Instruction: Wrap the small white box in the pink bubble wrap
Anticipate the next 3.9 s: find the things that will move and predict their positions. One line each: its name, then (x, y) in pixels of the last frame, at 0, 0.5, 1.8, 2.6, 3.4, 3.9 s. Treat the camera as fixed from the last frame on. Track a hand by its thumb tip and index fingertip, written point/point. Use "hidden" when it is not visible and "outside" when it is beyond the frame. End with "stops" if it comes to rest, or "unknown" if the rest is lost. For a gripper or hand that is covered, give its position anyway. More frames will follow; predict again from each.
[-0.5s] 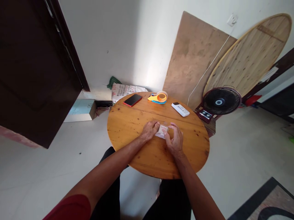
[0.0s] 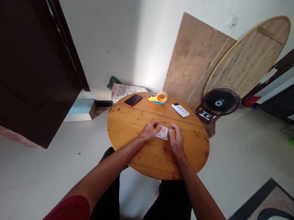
left hand: (161, 128)/(160, 124) (161, 128)/(161, 123) (163, 128)/(164, 128) (163, 128)/(163, 128) (161, 129)/(163, 126) (160, 128)/(164, 129)
right hand: (171, 131)/(171, 125) (167, 123)/(166, 123) (164, 135)/(162, 131) stops

